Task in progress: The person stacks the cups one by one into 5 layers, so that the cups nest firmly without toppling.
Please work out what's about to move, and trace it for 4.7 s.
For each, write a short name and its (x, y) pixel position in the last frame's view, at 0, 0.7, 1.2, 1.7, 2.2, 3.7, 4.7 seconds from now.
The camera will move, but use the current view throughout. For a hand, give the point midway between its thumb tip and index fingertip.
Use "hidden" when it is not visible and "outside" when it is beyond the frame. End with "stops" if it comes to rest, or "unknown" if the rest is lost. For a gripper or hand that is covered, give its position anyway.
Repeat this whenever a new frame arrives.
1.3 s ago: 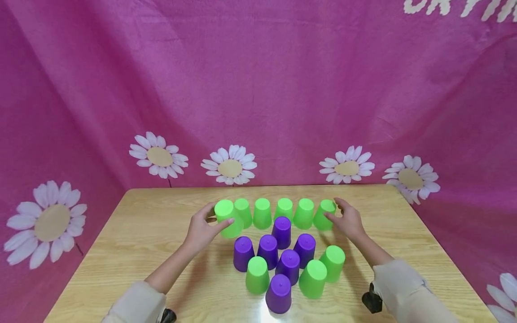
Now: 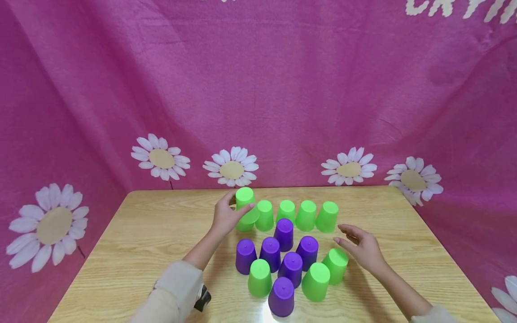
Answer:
green plastic cup: (246, 205) (248, 199) (248, 195) stops
green plastic cup: (335, 266) (335, 266) (335, 266) (335, 266) (336, 263) (332, 234) (331, 213)
left hand: (252, 195) (253, 189) (254, 185) (255, 186) (257, 186) (242, 205) (239, 228)
right hand: (337, 228) (336, 246) (336, 252) (336, 253) (337, 251) (335, 224) (334, 202)

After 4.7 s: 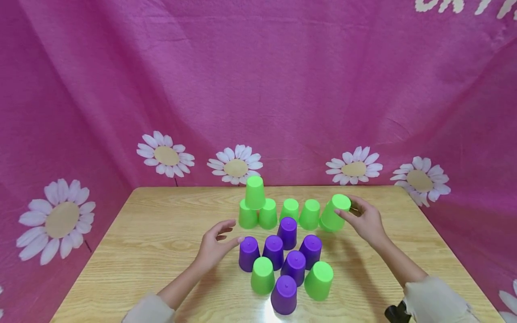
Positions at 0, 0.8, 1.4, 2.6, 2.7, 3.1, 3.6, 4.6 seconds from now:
green plastic cup: (335, 213) (329, 200) (328, 196) stops
left hand: (243, 226) (246, 250) (254, 262) (262, 264) (262, 264) (265, 266) (268, 265) (269, 262)
right hand: (339, 201) (332, 190) (332, 185) (344, 192) (345, 194) (344, 202) (342, 217) (333, 245)

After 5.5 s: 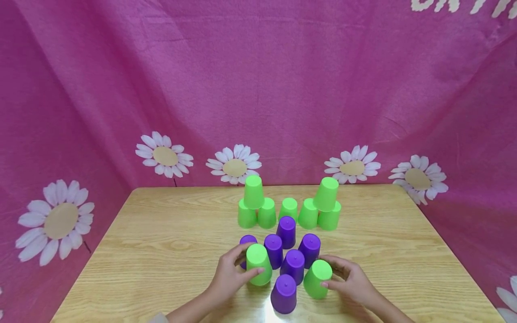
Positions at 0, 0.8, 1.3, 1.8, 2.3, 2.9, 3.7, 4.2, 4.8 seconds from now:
green plastic cup: (258, 265) (260, 252) (258, 244) (257, 236) (259, 231) (264, 225) (272, 214) (272, 207) (277, 202)
green plastic cup: (317, 279) (319, 278) (326, 268) (330, 256) (332, 245) (327, 227) (314, 215) (306, 209) (302, 199)
left hand: (264, 252) (264, 240) (262, 233) (262, 226) (263, 220) (268, 214) (277, 204) (277, 198) (283, 193)
right hand: (322, 264) (321, 266) (329, 257) (333, 244) (335, 233) (331, 217) (318, 206) (309, 200) (304, 190)

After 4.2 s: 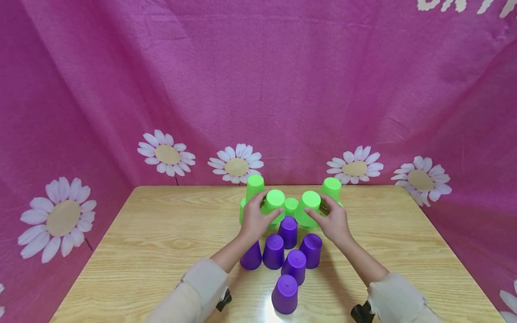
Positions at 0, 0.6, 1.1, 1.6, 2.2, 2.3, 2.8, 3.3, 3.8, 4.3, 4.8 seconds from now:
green plastic cup: (274, 207) (279, 202) (283, 199) (281, 195) stops
green plastic cup: (308, 209) (304, 199) (302, 197) stops
left hand: (279, 198) (285, 193) (287, 189) (283, 184) (284, 183) (284, 183) (285, 183) (286, 187) (275, 199) (266, 213) (261, 223)
right hand: (311, 200) (307, 191) (305, 189) (307, 186) (307, 184) (307, 184) (308, 184) (311, 186) (312, 204) (314, 218) (314, 228)

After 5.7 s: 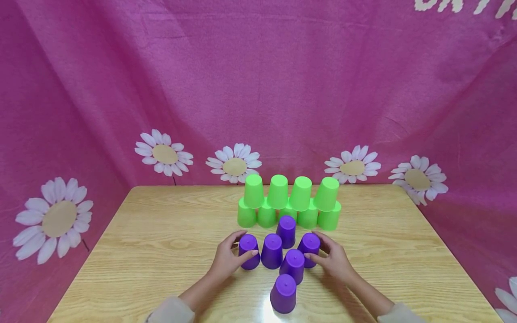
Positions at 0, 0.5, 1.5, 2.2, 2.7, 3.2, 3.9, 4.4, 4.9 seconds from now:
purple plastic cup: (249, 251) (249, 252) (246, 245) (246, 236) (247, 233) (247, 228) (251, 211) (251, 193) (254, 184)
purple plastic cup: (309, 249) (309, 249) (314, 243) (315, 235) (315, 228) (313, 220) (311, 206) (307, 196) (302, 188)
left hand: (255, 237) (255, 244) (251, 236) (252, 229) (252, 225) (253, 220) (255, 205) (255, 188) (258, 179)
right hand: (309, 239) (309, 243) (315, 236) (316, 228) (316, 222) (315, 214) (313, 200) (310, 193) (306, 183)

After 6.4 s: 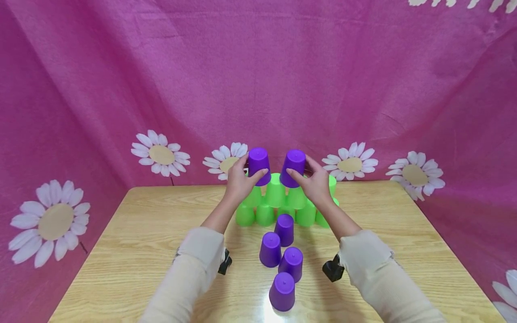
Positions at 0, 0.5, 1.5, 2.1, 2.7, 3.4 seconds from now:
left hand: (263, 161) (265, 160) (266, 159) (262, 158) (251, 170) (249, 189)
right hand: (295, 162) (293, 161) (293, 158) (300, 158) (309, 169) (308, 187)

